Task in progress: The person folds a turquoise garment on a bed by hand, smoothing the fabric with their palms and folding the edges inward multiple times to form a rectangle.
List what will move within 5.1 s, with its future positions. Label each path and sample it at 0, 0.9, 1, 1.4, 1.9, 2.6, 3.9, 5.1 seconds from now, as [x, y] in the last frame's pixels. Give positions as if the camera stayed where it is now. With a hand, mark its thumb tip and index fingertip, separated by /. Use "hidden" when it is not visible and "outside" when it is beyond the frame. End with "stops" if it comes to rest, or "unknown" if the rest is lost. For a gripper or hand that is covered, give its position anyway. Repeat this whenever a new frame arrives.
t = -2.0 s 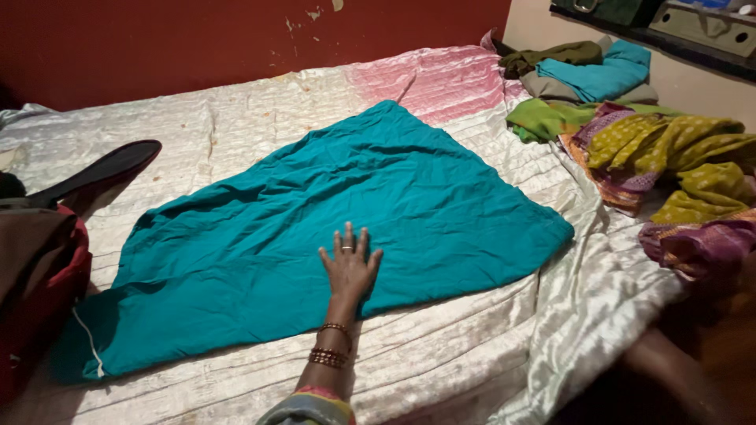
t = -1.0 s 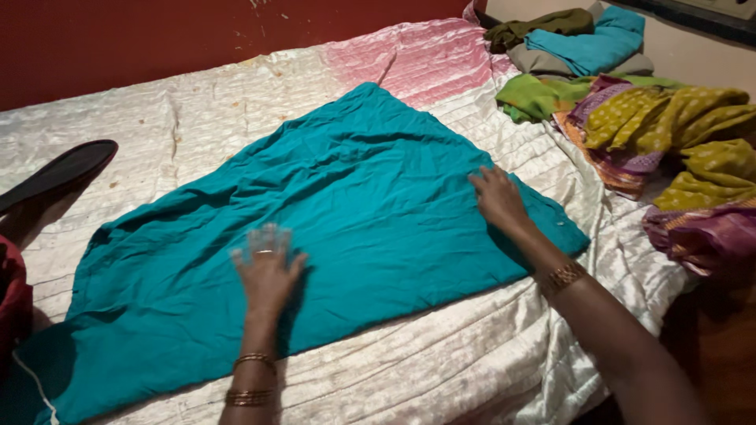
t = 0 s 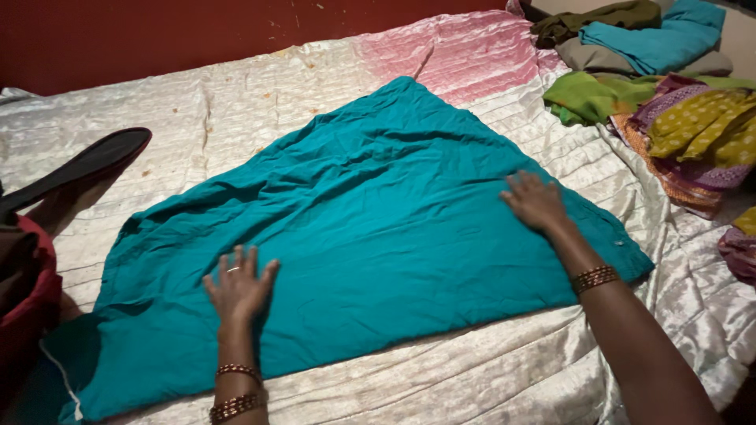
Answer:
turquoise drawstring garment: [360, 242] [373, 227] [379, 222] [379, 226] [371, 227] [356, 228] [349, 232] [369, 240]
left hand: [275, 263]/[251, 247] [288, 283]/[266, 263] [252, 292]/[224, 275] [139, 352]/[111, 353] [150, 366]/[121, 354] [398, 307]/[392, 274] [91, 391]/[92, 370] [221, 243]/[195, 235]
right hand: [501, 196]/[508, 176] [467, 238]/[476, 214] [472, 237]/[483, 214] [481, 239]/[491, 219] [487, 254]/[494, 232] [470, 300]/[466, 277] [562, 259]/[549, 236] [493, 200]/[505, 179]

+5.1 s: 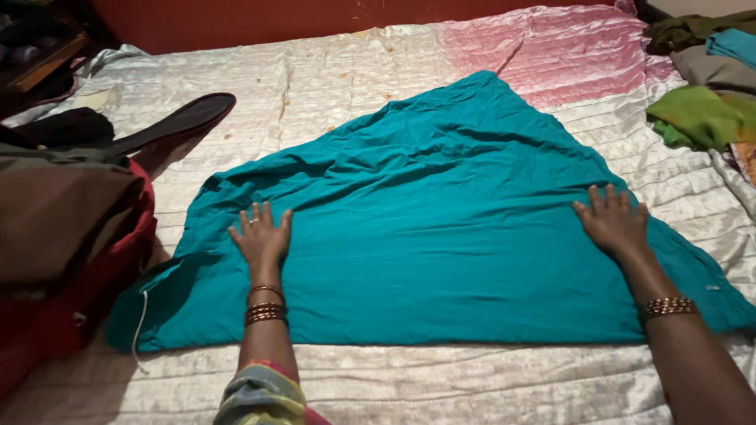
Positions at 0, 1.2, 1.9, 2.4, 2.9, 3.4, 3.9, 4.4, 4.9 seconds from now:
turquoise drawstring garment: [431, 230] [441, 234] [446, 230] [434, 220] [441, 262] [433, 262] [425, 259] [416, 258] [410, 255]
left hand: [287, 212]/[264, 201] [259, 322]/[248, 279] [207, 329]/[217, 295] [197, 329]/[215, 298] [191, 388]/[212, 368] [245, 205]/[245, 195] [215, 222]/[205, 231] [210, 230]/[206, 237] [219, 216]/[219, 217]
right hand: [575, 206]/[593, 184] [592, 210]/[603, 195] [629, 319]/[604, 287] [638, 318]/[612, 281] [712, 305]/[713, 293] [514, 246]/[507, 226] [473, 214]/[475, 189] [475, 215]/[477, 191] [480, 218]/[478, 193]

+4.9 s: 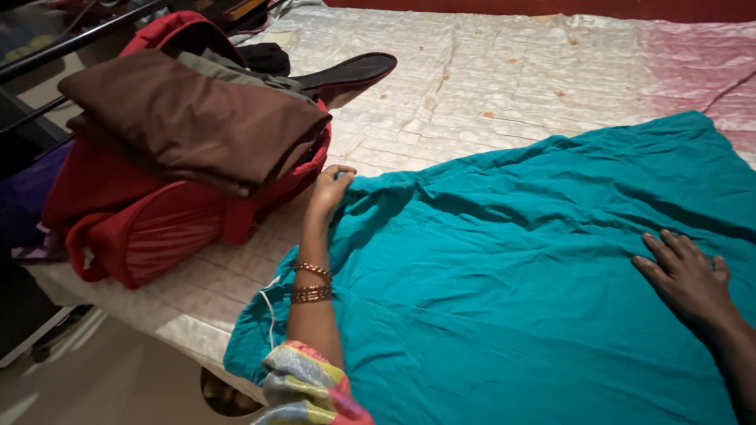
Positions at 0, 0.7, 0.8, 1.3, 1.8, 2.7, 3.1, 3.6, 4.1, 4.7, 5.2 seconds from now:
turquoise drawstring garment: [537, 283] [524, 282] [522, 283] [544, 288] [544, 291] [544, 279] [541, 281] [542, 273] [536, 273] [533, 277] [531, 278]
left hand: [353, 181]/[351, 181] [311, 196]/[309, 181] [315, 189]/[309, 180] [298, 178]/[295, 173] [295, 195]/[295, 171] [311, 179]/[298, 175] [309, 177]/[294, 177] [316, 173]/[303, 172] [321, 186]/[305, 174] [293, 179]/[282, 174] [438, 201]/[427, 171]
right hand: [639, 268]/[647, 238] [639, 265]/[650, 236] [639, 270]/[647, 241] [643, 268]/[652, 238] [681, 251]/[703, 229] [538, 123]/[537, 119] [541, 146]/[540, 139] [546, 129]/[547, 125] [454, 208]/[450, 186] [499, 155]/[506, 137] [494, 152]/[506, 133]

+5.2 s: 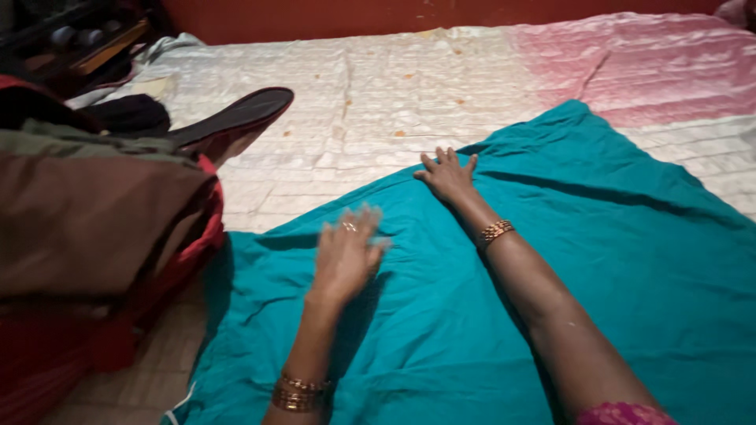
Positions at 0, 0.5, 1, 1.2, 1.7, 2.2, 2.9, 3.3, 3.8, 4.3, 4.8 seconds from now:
turquoise drawstring garment: [478, 297] [487, 303] [501, 294] [509, 296] [505, 289] [515, 281] [581, 327] [570, 319] [569, 347] [576, 372] [563, 374]
left hand: [370, 241]/[352, 210] [358, 251]/[338, 223] [383, 236]/[369, 215] [499, 266]/[486, 235] [317, 226]/[285, 220] [467, 165]/[446, 145] [590, 308]/[616, 288] [558, 283]/[572, 247] [460, 285]/[466, 267] [330, 290]/[332, 285] [302, 390]/[297, 369]
right hand: [418, 176]/[426, 155] [514, 214]/[513, 188] [606, 184]/[610, 164] [490, 249]/[482, 222] [709, 197]/[725, 180] [717, 197]/[733, 180] [660, 168]/[668, 144] [570, 160]/[583, 144] outside outside outside

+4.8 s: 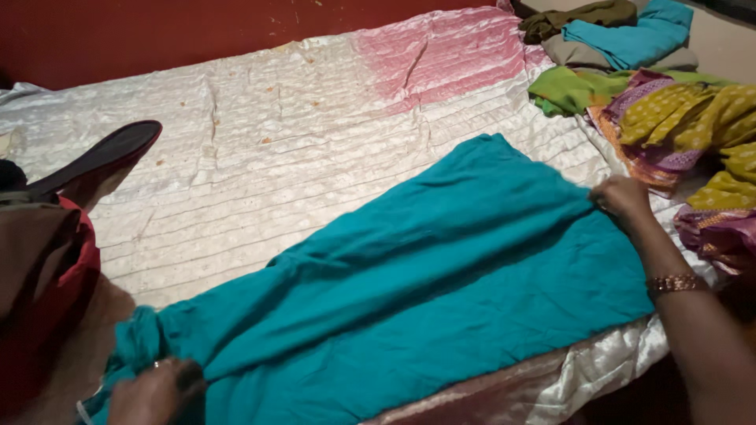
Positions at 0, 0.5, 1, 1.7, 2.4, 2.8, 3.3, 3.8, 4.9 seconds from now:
turquoise drawstring garment: [408, 289] [412, 284] [431, 278] [450, 270] [451, 264] [449, 271] [425, 278] [390, 292] [406, 292]
left hand: [196, 377]/[188, 363] [382, 242]/[363, 216] [352, 238]/[328, 213] [344, 239]/[332, 216] [341, 241]/[324, 222] [341, 241]/[324, 222] [339, 239]/[323, 222] [329, 244]/[313, 224] [112, 328]/[111, 330]
right hand: [592, 184]/[597, 183] [422, 233]/[415, 213] [530, 167]/[543, 151] [481, 126]/[489, 123] [426, 215]/[420, 190] [505, 137]/[525, 126] [481, 211]/[484, 186] [460, 228]/[465, 202] [464, 239]/[470, 215]

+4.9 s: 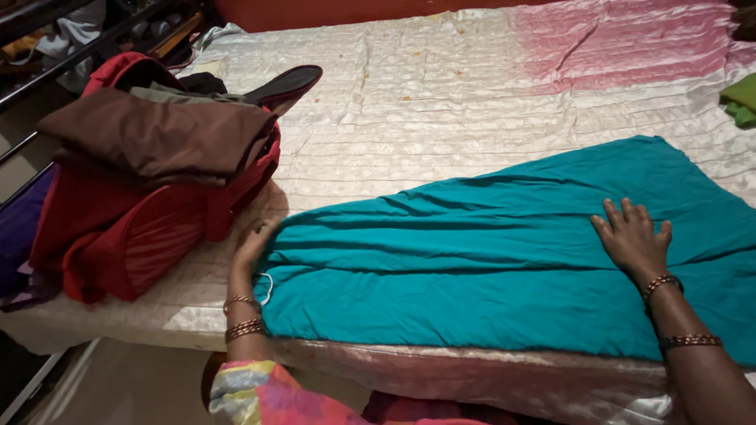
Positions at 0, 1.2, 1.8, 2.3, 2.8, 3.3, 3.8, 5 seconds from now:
turquoise drawstring garment: [520, 257] [502, 258] [498, 258] [504, 258] [511, 271] [507, 263] [513, 256] [514, 250]
left hand: [278, 220]/[274, 222] [261, 227]/[259, 223] [273, 228]/[267, 223] [334, 211]/[317, 193] [378, 214]/[364, 200] [374, 215]/[365, 204] [372, 211]/[365, 200] [388, 250]/[391, 237]
right hand: [596, 223]/[609, 201] [546, 167]/[553, 152] [476, 182]/[481, 176] [449, 222]/[448, 194] [631, 162]/[650, 148] [605, 147]/[626, 131] [575, 159]/[597, 141] [581, 248]/[582, 227]

